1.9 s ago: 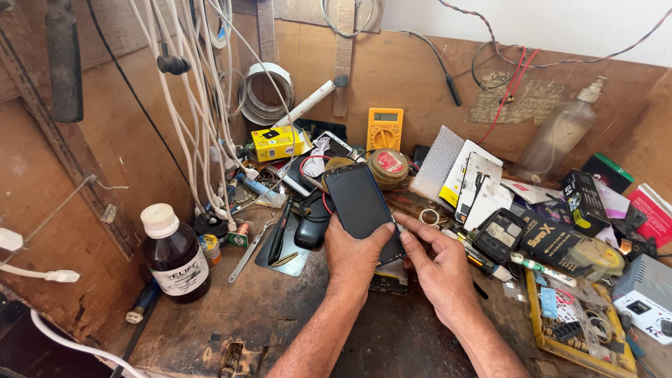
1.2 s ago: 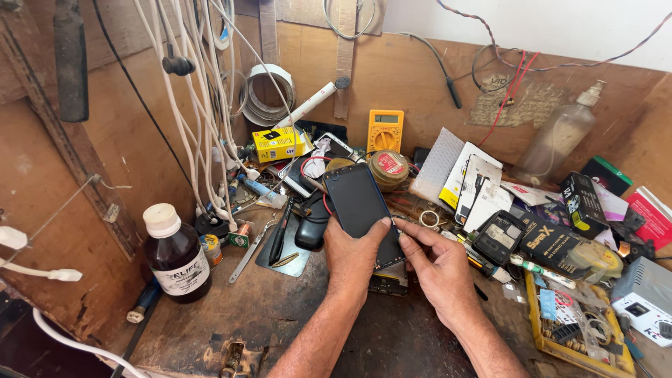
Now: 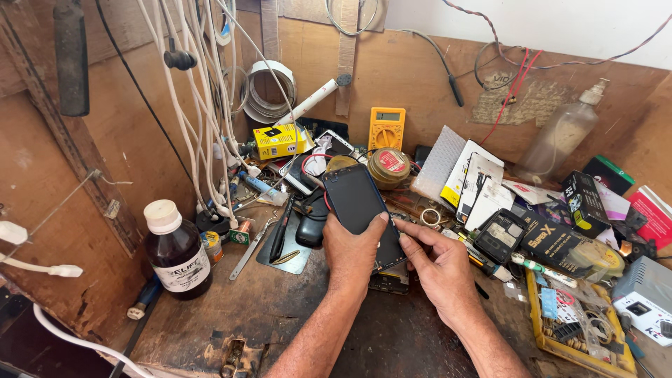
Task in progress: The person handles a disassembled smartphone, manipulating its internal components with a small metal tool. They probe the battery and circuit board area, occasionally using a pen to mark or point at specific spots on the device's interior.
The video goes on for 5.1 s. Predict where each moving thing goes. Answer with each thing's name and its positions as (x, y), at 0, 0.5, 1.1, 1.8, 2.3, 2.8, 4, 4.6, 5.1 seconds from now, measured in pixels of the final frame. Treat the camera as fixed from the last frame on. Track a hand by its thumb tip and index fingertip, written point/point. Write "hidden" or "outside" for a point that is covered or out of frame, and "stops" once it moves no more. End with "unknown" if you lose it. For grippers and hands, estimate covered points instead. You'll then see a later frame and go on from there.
black phone screen panel: (361, 211) (362, 211) (361, 211) (362, 212) (363, 214) (365, 215) (482, 206) stops
left hand: (385, 214)/(362, 210) (385, 217)/(363, 211) (386, 218)/(364, 210) (387, 219)/(363, 212) (382, 216)/(361, 205) (377, 218)/(359, 206) (374, 198)/(379, 214) (378, 202)/(378, 211) (388, 207)/(387, 215)
right hand: (400, 240)/(395, 222) (401, 240)/(395, 222) (401, 240)/(396, 218) (399, 242)/(394, 219) (406, 237)/(403, 218) (412, 236)/(404, 242) (522, 220)/(524, 226) (517, 227)/(521, 233) (453, 262)/(459, 261)

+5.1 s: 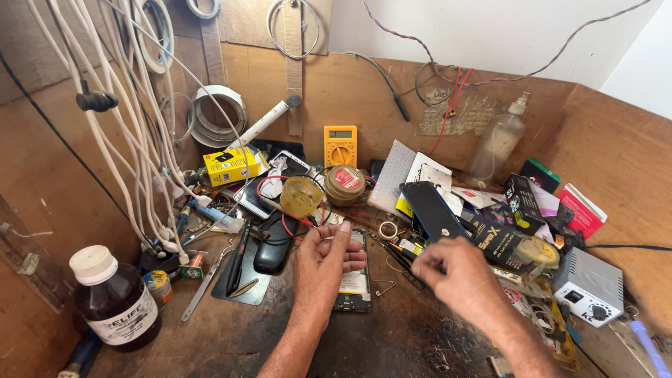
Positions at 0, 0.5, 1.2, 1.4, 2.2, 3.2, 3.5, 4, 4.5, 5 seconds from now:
opened smartphone with exposed battery: (354, 274) (354, 274) (354, 274) (354, 274) (347, 261) (336, 268) (339, 275) stops
left hand: (343, 226)/(344, 232) (342, 226)/(343, 232) (312, 221)/(316, 227) (318, 226)/(317, 229) (372, 289)/(331, 238) (346, 294)/(323, 237) (316, 246)/(317, 236) (318, 235)/(313, 229) (315, 231)/(313, 228) (311, 237)/(313, 230)
right hand: (412, 272)/(418, 271) (413, 286)/(418, 284) (445, 219)/(451, 221) (440, 218)/(445, 219) (413, 262)/(416, 260) (423, 257)/(428, 252) (417, 241)/(420, 238) (413, 225)/(412, 223) (414, 233)/(414, 229) (412, 233)/(417, 227)

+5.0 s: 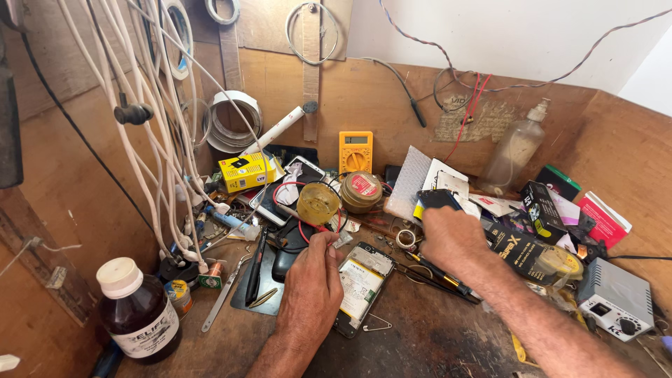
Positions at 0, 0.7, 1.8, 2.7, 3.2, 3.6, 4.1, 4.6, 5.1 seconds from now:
small yellow-green screwdriver: hidden (414, 230) (398, 308) (437, 236) (420, 233) (408, 236) (409, 237) (408, 237) (399, 238)
metal safety pin: (377, 324) (377, 324) (371, 329) (425, 284) hidden hidden hidden hidden hidden
left hand: (333, 249)/(333, 241) (339, 262)/(338, 255) (368, 293)/(339, 245) (373, 308)/(351, 243) (377, 305)/(348, 250) stops
right hand: (432, 244)/(437, 237) (415, 223)/(424, 212) (371, 323)/(386, 310) (429, 243)/(423, 234) (418, 230)/(433, 208) (402, 240)/(427, 202) (402, 244)/(423, 205) (401, 245)/(421, 205) (388, 249)/(401, 208)

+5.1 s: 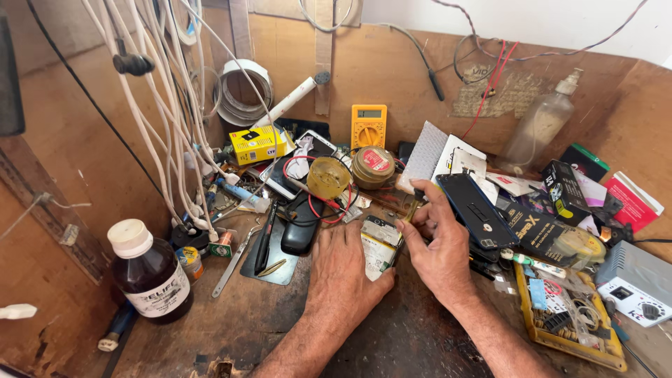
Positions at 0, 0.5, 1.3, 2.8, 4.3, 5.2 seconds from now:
opened smartphone with exposed battery: (375, 254) (375, 254) (375, 255) (375, 254) (369, 251) (341, 264)
small yellow-green screwdriver: (411, 215) (415, 212) (414, 211) (417, 209) (421, 206) (425, 213)
left hand: (388, 277)/(359, 223) (386, 278)/(358, 225) (386, 278)/(358, 225) (388, 276)/(358, 221) (384, 273)/(353, 225) (395, 248)/(392, 239)
right hand: (398, 225)/(414, 185) (404, 219)/(421, 182) (401, 227)/(417, 190) (410, 216)/(420, 186) (421, 207)/(438, 167) (437, 201)/(453, 170)

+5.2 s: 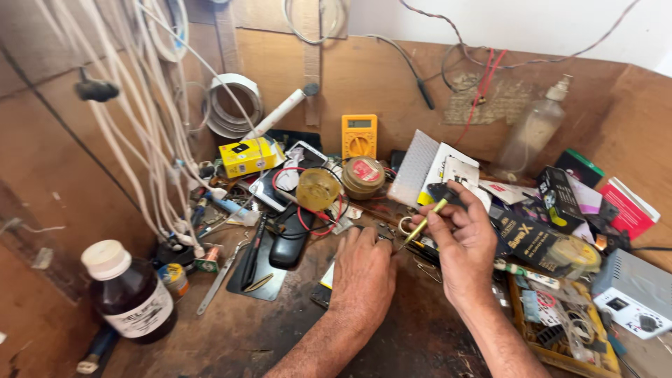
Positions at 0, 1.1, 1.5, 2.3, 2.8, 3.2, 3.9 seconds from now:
opened smartphone with exposed battery: (336, 278) (365, 272) (364, 272) (370, 262) stops
small yellow-green screwdriver: (420, 226) (433, 223) (429, 228) (431, 222) (431, 218) (414, 212) (405, 222)
left hand: (391, 262)/(388, 253) (385, 278)/(340, 240) (385, 283)/(345, 245) (365, 251)/(365, 233) (366, 257)/(344, 209) (361, 255)/(342, 212) (361, 262)/(340, 212)
right hand: (432, 214)/(448, 183) (432, 221)/(449, 190) (427, 223)/(445, 192) (423, 225)/(447, 195) (425, 225)/(456, 188) (414, 214)/(442, 176) (406, 218)/(431, 192)

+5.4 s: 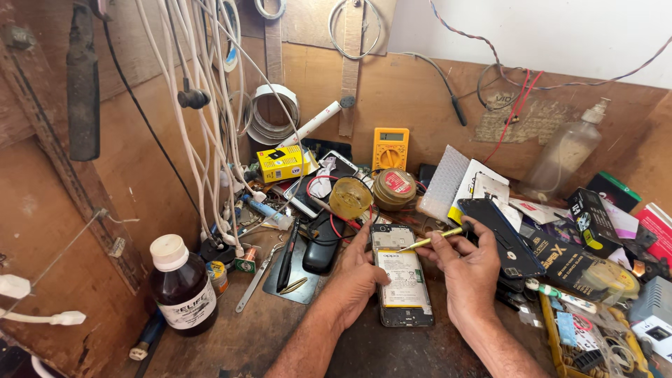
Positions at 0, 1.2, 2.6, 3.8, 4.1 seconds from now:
opened smartphone with exposed battery: (401, 274) (401, 274) (401, 275) (388, 284) (395, 275)
small yellow-green screwdriver: (433, 238) (443, 234) (449, 240) (455, 249) (450, 229)
left hand: (386, 281)/(371, 222) (389, 279)/(375, 221) (389, 280)/(372, 222) (386, 265)/(376, 246) (410, 303)/(377, 245)
right hand: (436, 236)/(459, 219) (444, 231)/(473, 210) (451, 234)/(479, 212) (460, 233)/(484, 214) (445, 237)/(456, 230)

